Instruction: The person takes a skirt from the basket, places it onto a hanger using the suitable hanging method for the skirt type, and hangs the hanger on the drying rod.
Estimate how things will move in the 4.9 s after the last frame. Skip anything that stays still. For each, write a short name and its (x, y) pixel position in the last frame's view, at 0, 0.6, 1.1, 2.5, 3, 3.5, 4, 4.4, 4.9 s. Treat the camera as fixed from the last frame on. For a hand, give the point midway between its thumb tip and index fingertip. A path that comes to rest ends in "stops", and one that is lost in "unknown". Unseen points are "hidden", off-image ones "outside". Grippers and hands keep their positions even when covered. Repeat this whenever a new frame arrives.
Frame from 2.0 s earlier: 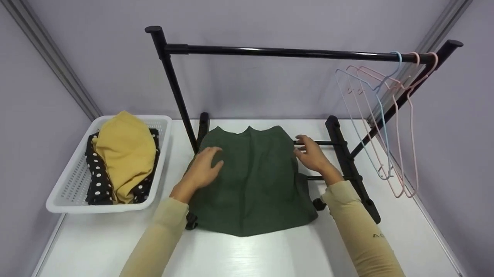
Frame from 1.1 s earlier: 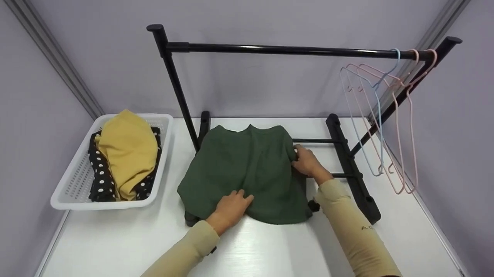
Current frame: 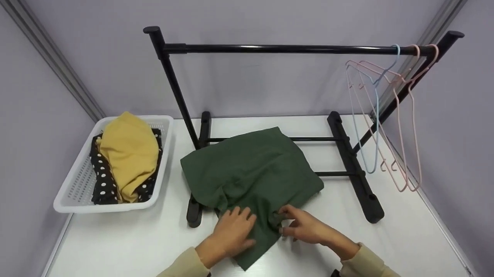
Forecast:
dark green skirt: (251, 186) (248, 181) (257, 194) (262, 204) (267, 207) (270, 206) (267, 201) (269, 202) (269, 197)
left hand: (254, 227) (248, 229) (224, 228) (224, 195) (235, 194) (257, 177) (244, 157) (234, 155) (227, 145)
right hand: (279, 221) (307, 198) (314, 225) (309, 175) (317, 178) (294, 156) (291, 153) (304, 154) (319, 151)

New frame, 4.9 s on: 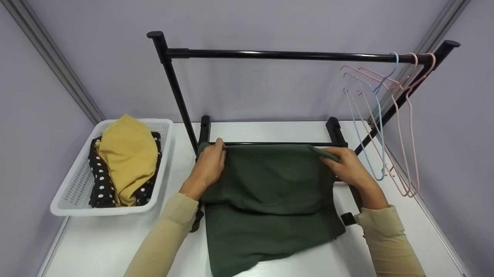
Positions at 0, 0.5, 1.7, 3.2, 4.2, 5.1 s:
dark green skirt: (269, 202) (265, 184) (258, 173) (255, 176) (255, 182) (258, 184)
left hand: (227, 149) (229, 121) (253, 203) (225, 215) unknown
right hand: (319, 156) (323, 151) (308, 158) (319, 211) (322, 209) (311, 176)

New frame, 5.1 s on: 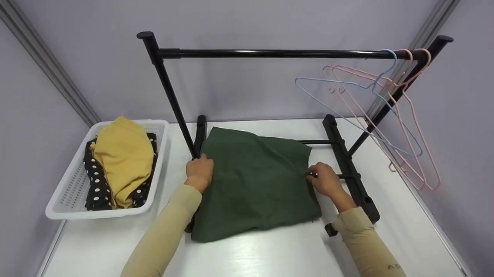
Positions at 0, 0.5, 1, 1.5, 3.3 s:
dark green skirt: (255, 183) (255, 185) (259, 178) (254, 179) (265, 159)
left hand: (209, 168) (206, 167) (201, 149) (234, 154) (202, 142)
right hand: (307, 174) (310, 170) (324, 153) (300, 148) (336, 124)

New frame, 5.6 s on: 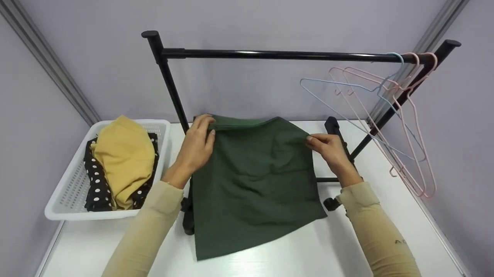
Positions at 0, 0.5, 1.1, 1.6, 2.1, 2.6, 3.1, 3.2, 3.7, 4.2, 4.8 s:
light blue hanger: (370, 111) (370, 111) (370, 111) (370, 111) (370, 113) (360, 111) (360, 113) (361, 114) (352, 117) (350, 113) (333, 139)

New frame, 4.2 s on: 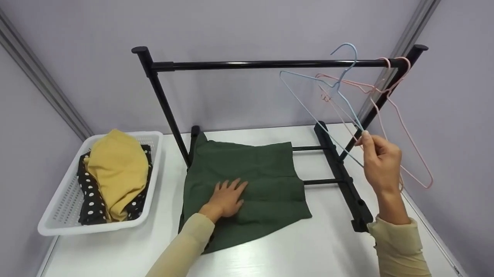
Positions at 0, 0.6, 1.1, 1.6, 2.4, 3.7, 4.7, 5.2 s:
dark green skirt: (241, 191) (241, 191) (241, 191) (241, 191) (240, 189) (238, 183) (246, 184) (249, 183)
light blue hanger: (333, 115) (319, 141) (318, 159) (323, 161) (322, 164) (302, 167) (301, 164) (308, 160)
left hand: (246, 190) (247, 190) (253, 191) (279, 206) (283, 201) (279, 180) (282, 208) (289, 185)
right hand: (359, 139) (351, 163) (345, 177) (347, 181) (342, 187) (317, 186) (316, 194) (322, 181)

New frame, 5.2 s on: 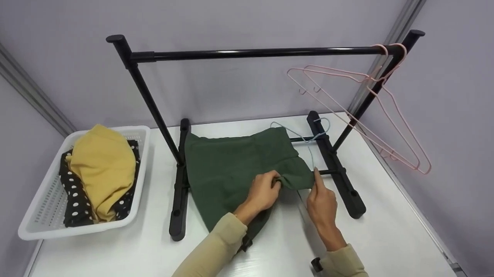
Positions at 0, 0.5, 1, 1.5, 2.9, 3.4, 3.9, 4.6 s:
dark green skirt: (241, 177) (241, 176) (244, 183) hidden (252, 197) (252, 197) (250, 196) (254, 192)
light blue hanger: (301, 152) (306, 160) (301, 158) (297, 152) (281, 158) stops
left hand: (282, 179) (292, 186) (305, 195) unknown
right hand: (315, 174) (311, 182) (308, 181) (308, 177) (298, 183) stops

